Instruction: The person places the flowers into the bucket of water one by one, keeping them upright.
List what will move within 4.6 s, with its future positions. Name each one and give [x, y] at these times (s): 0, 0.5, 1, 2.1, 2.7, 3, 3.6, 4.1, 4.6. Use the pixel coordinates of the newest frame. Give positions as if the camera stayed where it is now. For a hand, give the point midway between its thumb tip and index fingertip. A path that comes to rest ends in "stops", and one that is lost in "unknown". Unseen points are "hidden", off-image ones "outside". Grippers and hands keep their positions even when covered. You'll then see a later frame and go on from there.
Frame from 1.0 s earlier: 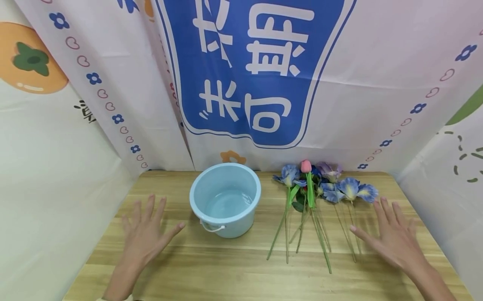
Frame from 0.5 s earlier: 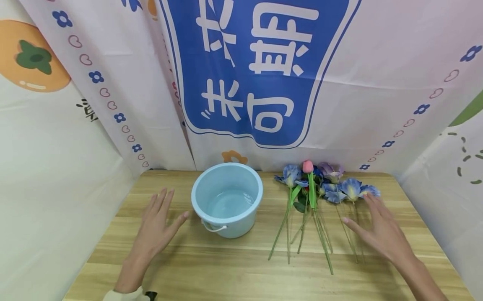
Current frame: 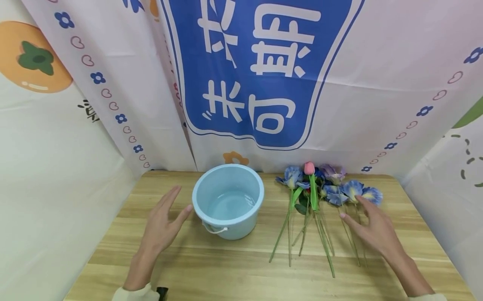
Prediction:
purple iris flower: [334, 174] [334, 174] [334, 175] [339, 167] [341, 155] [335, 150] [314, 135] [287, 125] [266, 109]
right hand: [342, 204] [338, 201] [337, 201] [337, 201] [333, 192] [326, 188] [305, 176] [281, 166] [260, 153]

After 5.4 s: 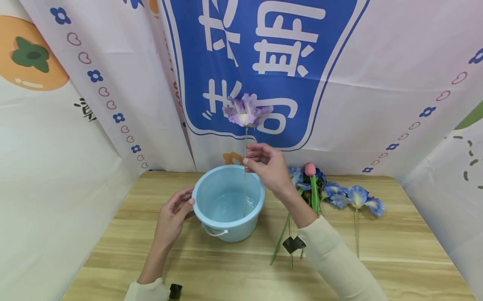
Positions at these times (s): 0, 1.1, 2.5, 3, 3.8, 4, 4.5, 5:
purple iris flower: [248, 113] [218, 134] [212, 157] stops
right hand: [240, 155] [221, 170] [222, 173] [252, 169] [306, 180] [315, 184] [323, 194] [315, 204]

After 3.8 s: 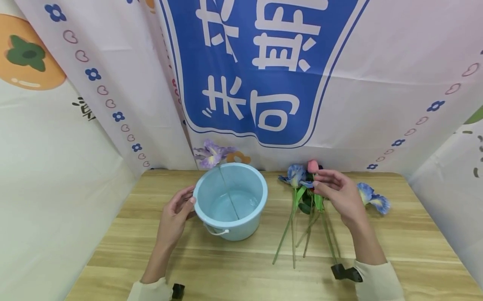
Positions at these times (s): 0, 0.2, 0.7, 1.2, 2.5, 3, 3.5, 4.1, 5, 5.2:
dark blue rose: [323, 175] [323, 175] [323, 175] [323, 174] [326, 161] [338, 152] [343, 139] [319, 124] [278, 102] [271, 100]
right hand: [309, 178] [318, 183] [326, 192] [318, 203] [327, 196] [337, 192] [333, 186] [309, 173] [268, 154] [258, 152]

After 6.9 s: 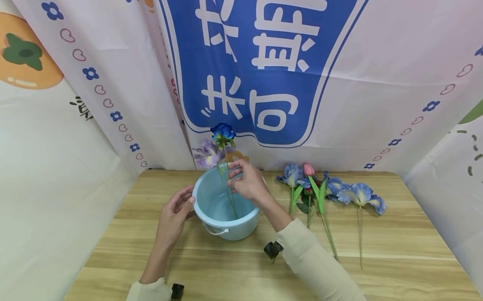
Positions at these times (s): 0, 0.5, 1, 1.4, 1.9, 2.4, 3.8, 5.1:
dark blue rose: [223, 135] [222, 145] [232, 152] stops
right hand: [222, 176] [224, 174] [234, 170] [251, 168] [284, 172] [312, 178] [319, 204] [313, 202]

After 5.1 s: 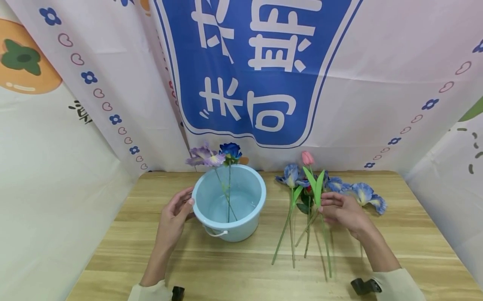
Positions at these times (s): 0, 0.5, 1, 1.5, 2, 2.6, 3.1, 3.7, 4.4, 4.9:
pink tulip with green leaves: [316, 187] [307, 178] [296, 166] [282, 146] [272, 128] [257, 120] [240, 138] [231, 154] [225, 166] [225, 166]
right hand: [312, 202] [302, 193] [292, 182] [277, 164] [265, 147] [250, 139] [237, 155] [230, 169] [236, 168] [260, 165]

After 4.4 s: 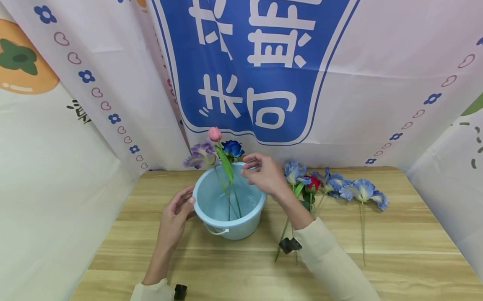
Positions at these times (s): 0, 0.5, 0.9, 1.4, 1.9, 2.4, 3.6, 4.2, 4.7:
light blue iris flower: [364, 191] [364, 191] [364, 191] [364, 191] [364, 191] [364, 191] [364, 190] [357, 169] [331, 151]
right hand: [236, 166] [260, 163] [284, 166] [308, 175] [327, 184] [353, 197] [354, 211] [349, 193] [325, 177]

